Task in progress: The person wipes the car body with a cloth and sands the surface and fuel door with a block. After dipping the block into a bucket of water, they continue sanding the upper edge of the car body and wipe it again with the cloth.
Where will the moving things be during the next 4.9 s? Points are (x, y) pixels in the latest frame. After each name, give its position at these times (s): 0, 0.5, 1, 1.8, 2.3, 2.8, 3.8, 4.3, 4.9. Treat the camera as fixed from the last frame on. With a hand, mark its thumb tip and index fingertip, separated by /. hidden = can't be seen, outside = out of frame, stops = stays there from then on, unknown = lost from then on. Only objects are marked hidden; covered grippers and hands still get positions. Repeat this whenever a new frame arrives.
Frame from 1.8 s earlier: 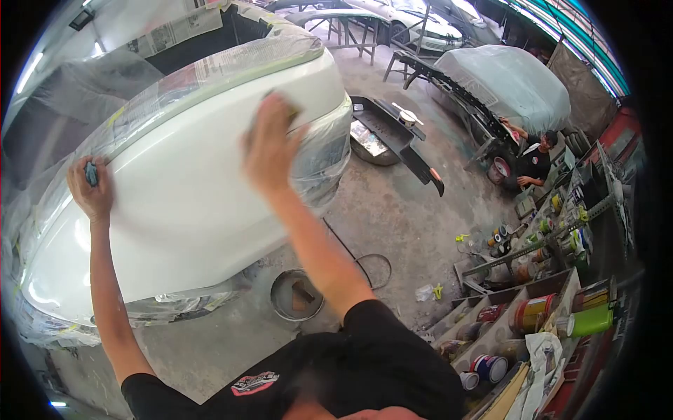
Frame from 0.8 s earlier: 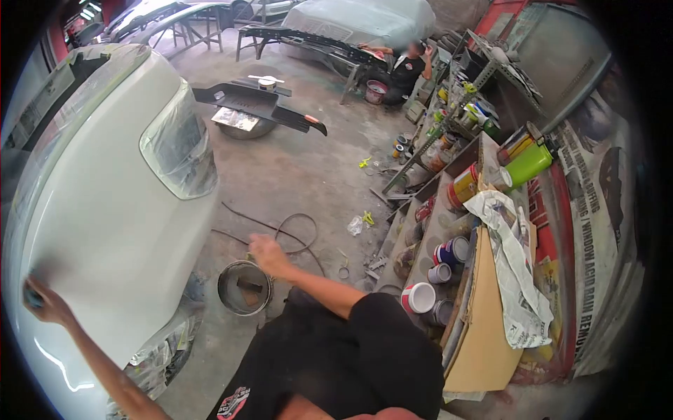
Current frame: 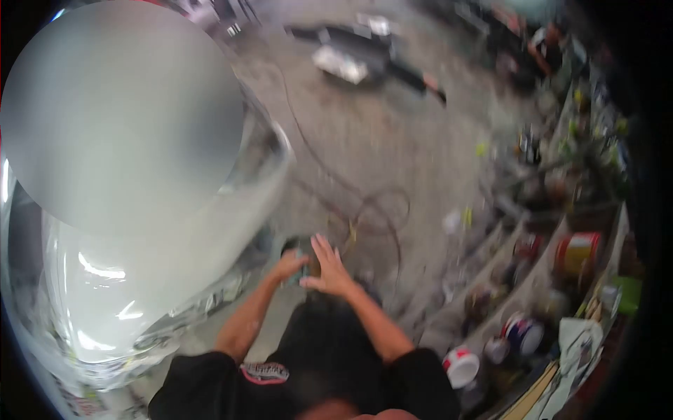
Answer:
blue cloth: (296, 270) (307, 270) (285, 258) (174, 188) (142, 38) (102, 138) (69, 225) stops
black and yellow sanding block: (313, 257) (318, 297) (321, 298) (352, 261) (371, 263) (326, 195) (108, 124) (122, 84) (116, 139)
left hand: (308, 260)/(307, 260) (313, 265)/(313, 264) (325, 265)/(323, 258) (167, 197)/(171, 178) (174, 38)/(169, 25) (124, 155)/(126, 117) (73, 230)/(66, 210) stops
right hand: (303, 276)/(318, 238) (315, 297)/(319, 291) (321, 298)/(320, 294) (350, 257)/(347, 253) (374, 256)/(372, 254) (325, 195)/(321, 186) (107, 145)/(111, 106) (117, 113)/(125, 76) (115, 166)/(109, 138)

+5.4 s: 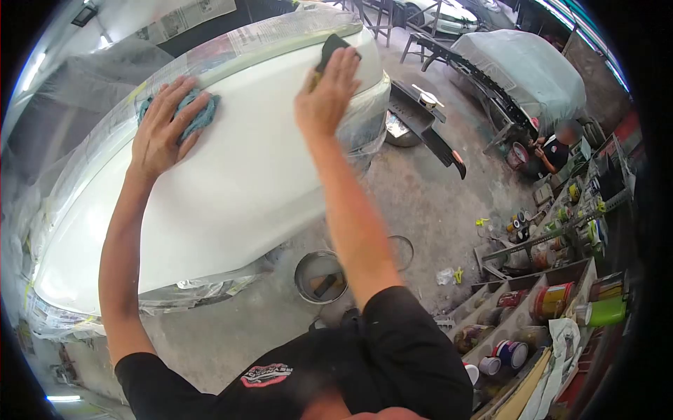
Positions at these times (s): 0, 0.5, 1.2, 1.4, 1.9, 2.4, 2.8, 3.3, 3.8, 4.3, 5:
black and yellow sanding block: (330, 58) (245, 115) (325, 74) (271, 129) (355, 90) (320, 82) (369, 70) (307, 104) (360, 66) (268, 99) (309, 103)
left hand: (193, 128)/(208, 94) (187, 120)/(196, 87) (180, 116)/(190, 88) (184, 115)/(194, 86) stops
right hand: (306, 80)/(328, 53) (255, 123)/(264, 90) (304, 101)/(326, 74) (266, 130)/(297, 102) (326, 98)/(368, 78) (297, 110)/(326, 83) (337, 77)/(372, 75) (306, 113)/(331, 87) (339, 84)/(361, 67) (286, 103)/(294, 75) (310, 103)/(332, 77)

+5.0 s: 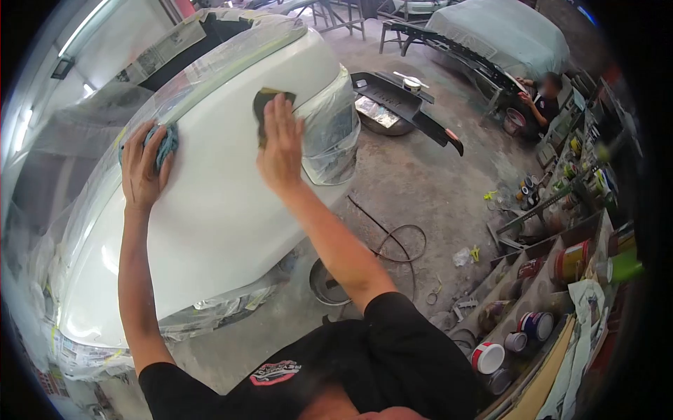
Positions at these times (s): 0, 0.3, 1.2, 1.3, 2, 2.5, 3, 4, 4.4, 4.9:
blue cloth: (159, 145) (158, 146) (272, 60) stops
black and yellow sanding block: (270, 114) (296, 89) (319, 34) (326, 41) (336, 55) (334, 54) (327, 25) (335, 60) (331, 40) (319, 44)
left hand: (165, 152)/(163, 126) (168, 151)/(162, 126) (276, 69)/(282, 40) (276, 69)/(282, 40) (275, 67)/(281, 39) stops
right hand: (272, 115)/(286, 85) (282, 98)/(301, 73) (311, 49)/(320, 31) (320, 48)/(325, 34) (334, 51)/(334, 48) (338, 50)/(328, 49) (333, 30)/(321, 31) (337, 53)/(331, 54) (331, 43)/(323, 45) (316, 63)/(318, 38)

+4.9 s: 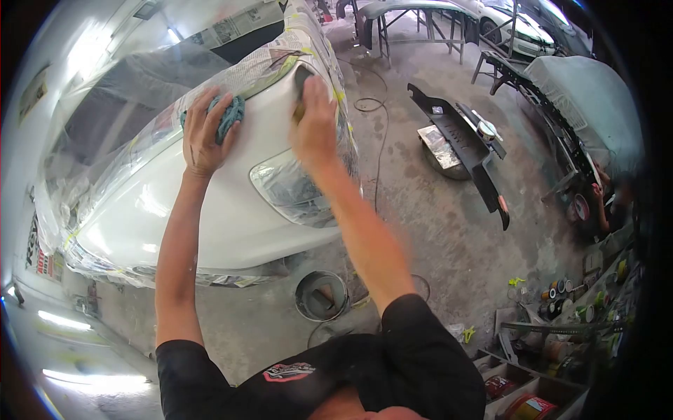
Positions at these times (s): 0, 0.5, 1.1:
black and yellow sanding block: (303, 90) (289, 141) (311, 121)
right hand: (293, 114)/(304, 82) (276, 142)/(307, 117) (299, 122)/(319, 108)

